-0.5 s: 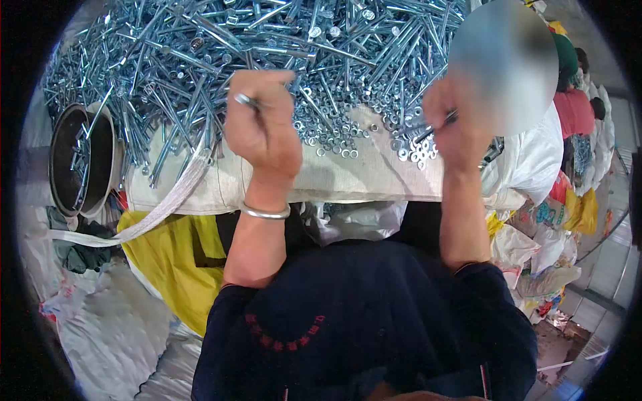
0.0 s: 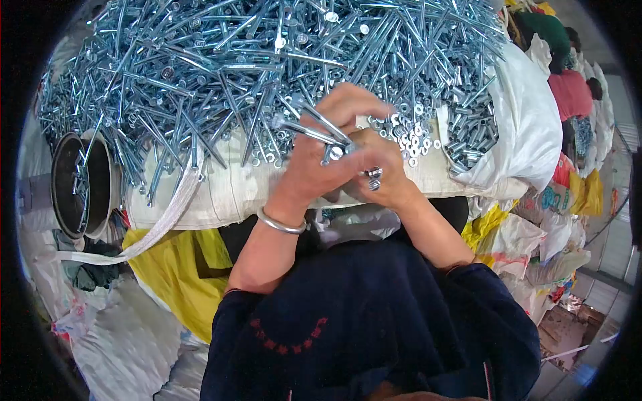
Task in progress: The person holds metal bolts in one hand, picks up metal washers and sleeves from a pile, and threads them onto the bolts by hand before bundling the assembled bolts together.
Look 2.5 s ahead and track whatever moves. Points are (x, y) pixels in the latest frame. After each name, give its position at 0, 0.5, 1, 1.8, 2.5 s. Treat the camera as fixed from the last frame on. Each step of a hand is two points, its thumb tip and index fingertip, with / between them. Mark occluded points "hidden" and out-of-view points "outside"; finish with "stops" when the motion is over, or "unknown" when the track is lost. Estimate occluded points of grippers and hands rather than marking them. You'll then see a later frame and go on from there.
bunch of long silver bolts: (317, 130) (265, 113) (230, 107) (364, 129) (378, 145)
bunch of silver bolts: (369, 174) (343, 151) (406, 142) (389, 125) (390, 146)
left hand: (390, 149)/(381, 106) (278, 94)/(323, 115) (268, 100)/(320, 98) (377, 124)/(370, 116) (405, 142)/(399, 116)
right hand: (339, 167)/(345, 144) (341, 162)/(347, 132) (392, 151)/(396, 141) (361, 153)/(365, 124) (382, 157)/(384, 124)

